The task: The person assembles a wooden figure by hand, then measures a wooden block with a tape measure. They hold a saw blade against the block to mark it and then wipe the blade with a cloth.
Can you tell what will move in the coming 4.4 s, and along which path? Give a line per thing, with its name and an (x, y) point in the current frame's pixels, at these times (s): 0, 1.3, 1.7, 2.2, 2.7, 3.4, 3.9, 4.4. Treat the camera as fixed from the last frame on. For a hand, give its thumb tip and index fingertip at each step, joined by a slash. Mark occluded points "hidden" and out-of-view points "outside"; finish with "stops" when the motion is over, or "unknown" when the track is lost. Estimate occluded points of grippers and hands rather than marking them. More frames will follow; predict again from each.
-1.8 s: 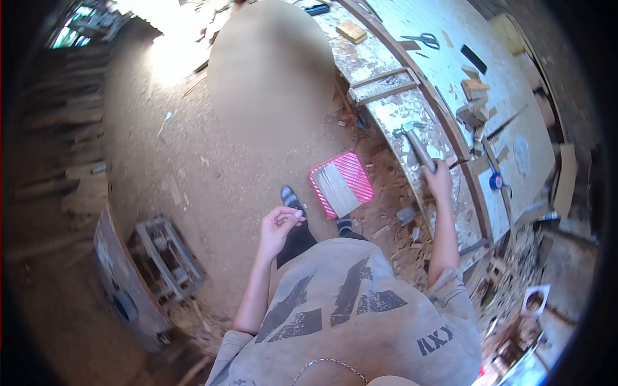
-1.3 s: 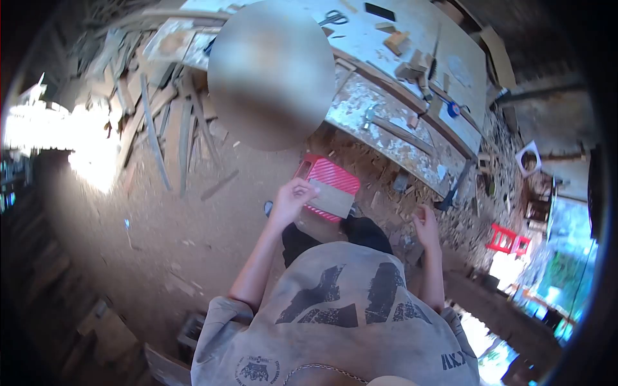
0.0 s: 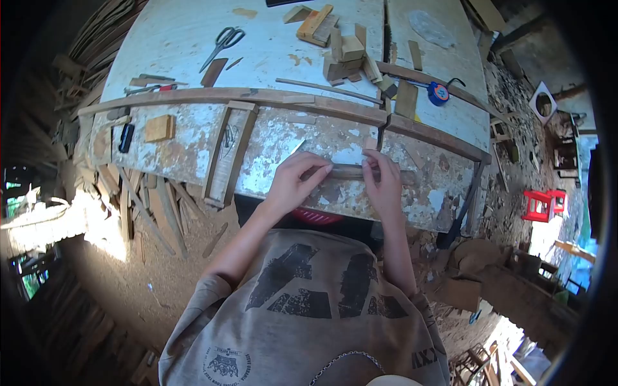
small pale wooden block: (370, 144) (370, 144) (370, 144) (370, 144) (370, 144) (353, 149) (362, 146) (432, 153)
left hand: (327, 171)/(325, 166) (306, 153)/(304, 150) (304, 152)/(302, 149) (303, 152)/(299, 149) stops
right hand: (367, 165)/(368, 155) (373, 151)/(377, 154) (382, 148)/(383, 149) (423, 157)/(427, 152) (359, 155)/(372, 148) (352, 154)/(357, 147) (366, 153)/(370, 149) (426, 148)/(434, 142)

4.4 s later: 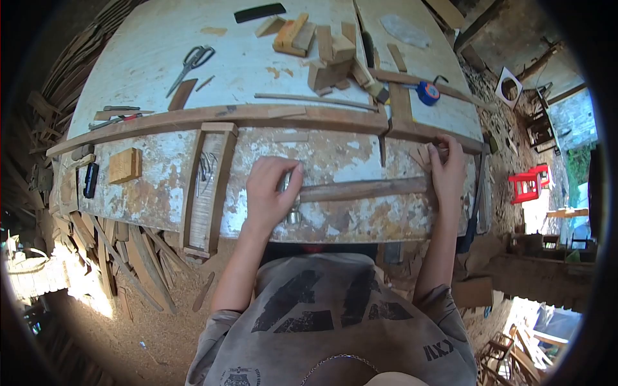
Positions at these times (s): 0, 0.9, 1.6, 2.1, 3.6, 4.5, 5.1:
small pale wooden block: (439, 152) (427, 154) stops
flat rectangular wooden slat: (397, 57) (400, 42) (394, 163) (358, 142) (346, 142) (317, 83) (316, 81)
left hand: (299, 171)/(295, 168) (298, 168)/(294, 167) (299, 170)/(296, 169) (304, 173)/(298, 170) (351, 154)/(335, 138) (323, 76)/(308, 80) (326, 74)/(308, 68)
right hand: (436, 147)/(442, 139) (407, 57)/(418, 54) (409, 138)/(411, 123) (357, 112)/(338, 112) (350, 129)/(338, 113) (411, 112)/(371, 109) (417, 113)/(373, 110)

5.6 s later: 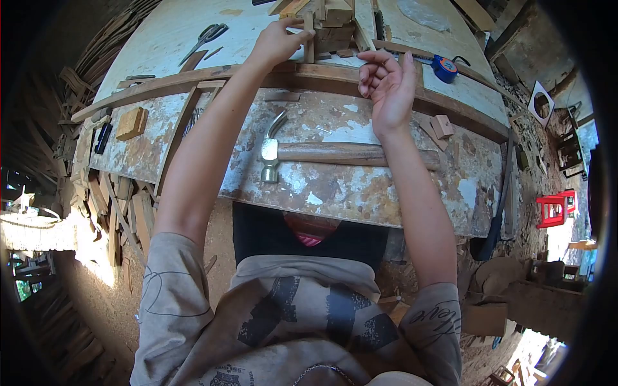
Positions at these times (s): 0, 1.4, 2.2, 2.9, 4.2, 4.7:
flat rectangular wooden slat: (309, 41) (309, 34) (311, 37) (293, 39) (253, 45) (239, 64)
wooden block figure: (335, 29) (335, 29) (335, 29) (335, 29) (320, 41) (303, 63)
left hand: (314, 34)/(301, 23) (313, 25)/(299, 18) (317, 24)/(297, 29) (295, 13)/(294, 20) (288, 54)/(284, 41) (272, 63)/(275, 63)
right hand: (412, 55)/(360, 57) (402, 52)/(353, 57) (399, 51)/(351, 57) (403, 54)/(361, 56) (361, 55)/(350, 48) (333, 76)/(334, 59)

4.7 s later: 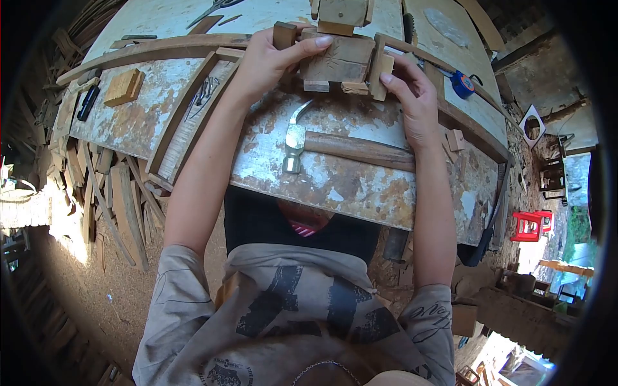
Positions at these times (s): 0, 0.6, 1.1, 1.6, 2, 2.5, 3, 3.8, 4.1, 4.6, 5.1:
flat rectangular wooden slat: (284, 36) (290, 47) (292, 48) (312, 56) (317, 62) (315, 65) (316, 71) (324, 78) (322, 77) (322, 74) (327, 80)
wooden block figure: (338, 50) (341, 62) (341, 64) (360, 70) (364, 79) (365, 81) (363, 82) (375, 82) stops
left hand: (329, 45)/(321, 44) (333, 58)/(326, 44) (331, 61)/(322, 48) (345, 78)/(341, 54) (344, 93)/(338, 65) (343, 92)/(339, 71) (347, 94)/(343, 68) (349, 97)/(341, 69) (352, 94)/(345, 64) (351, 90)/(343, 62) (347, 95)/(341, 61)
right hand: (384, 75)/(383, 57) (386, 75)/(381, 65) (421, 66)/(391, 60) (434, 68)/(404, 57) (437, 68)/(408, 58) (412, 78)/(399, 76) (393, 91)/(392, 92) (398, 86)/(389, 83) (402, 82)/(393, 94) (405, 80)/(395, 95) (399, 80)/(393, 92)

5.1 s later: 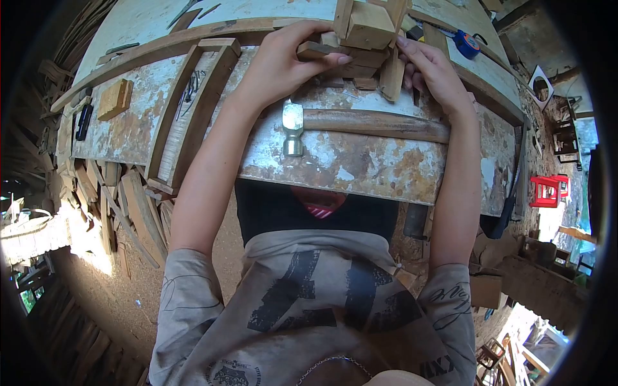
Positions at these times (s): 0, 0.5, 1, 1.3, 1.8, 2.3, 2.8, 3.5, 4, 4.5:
flat rectangular wooden slat: (317, 51) (319, 53) (316, 53) (304, 38) (300, 37) (288, 27) (292, 28) (291, 25) (272, 23) (281, 27)
wooden block figure: (367, 47) (372, 50) (370, 46) (363, 32) (363, 28) (327, 21) (306, 25) (267, 34) (249, 13) (271, 15)
left hand: (342, 65)/(329, 29) (345, 67)/(335, 31) (345, 64)/(336, 30) (338, 43)/(327, 21) (336, 40)/(324, 18) (323, 24)/(310, 17) (325, 25)/(311, 20) (324, 27)/(306, 21) (309, 15)/outside (311, 17)/(302, 4)
right hand: (398, 42)/(393, 57) (399, 38)/(388, 49) (400, 35)/(388, 45) (413, 26)/(388, 43) (410, 34)/(400, 43) (388, 41)/(392, 18) (386, 38)/(403, 20) (390, 35)/(420, 52) (445, 29)/(428, 15) (399, 26)/(373, 36)

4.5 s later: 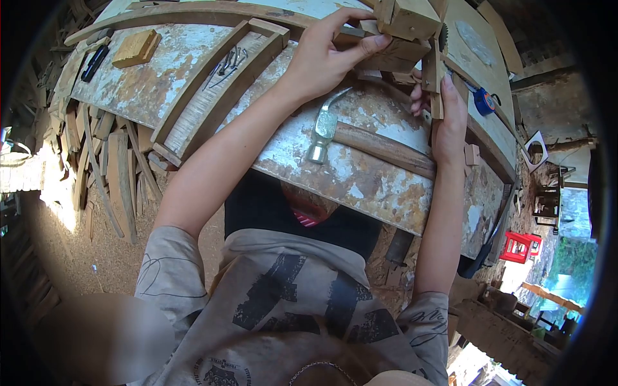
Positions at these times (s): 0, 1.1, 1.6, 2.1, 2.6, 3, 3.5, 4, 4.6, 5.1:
claw hammer with wooden handle: (375, 145) (375, 145) (375, 145) (375, 145) (375, 145) (375, 145) (375, 145) (375, 145) (464, 118) (489, 114)
flat rectangular wooden slat: (350, 39) (351, 45) (353, 48) (354, 50) (329, 27) (331, 34) (335, 31) (334, 36) (328, 44) (333, 49)
wooden block figure: (403, 42) (405, 47) (396, 53) (396, 57) outside (395, 2) (394, 16) stops
left hand: (382, 43)/(375, 26) (386, 54)/(378, 31) (388, 58)/(376, 38) (382, 64)/(374, 40) (359, 20)/(353, 1) outside/(354, 7) (323, 3)/(355, 4) outside/(336, 18) outside/(337, 25) (330, 5)/(343, 30)
right hand: (448, 78)/(419, 76) (446, 81)/(420, 89) (441, 79)/(418, 91) (425, 80)/(417, 96) (458, 26)/(437, 36) (417, 18)/(404, 30) (434, 37)/(429, 42) (393, 156)/(414, 135) (471, 137)/(487, 136) (495, 127)/(503, 127)

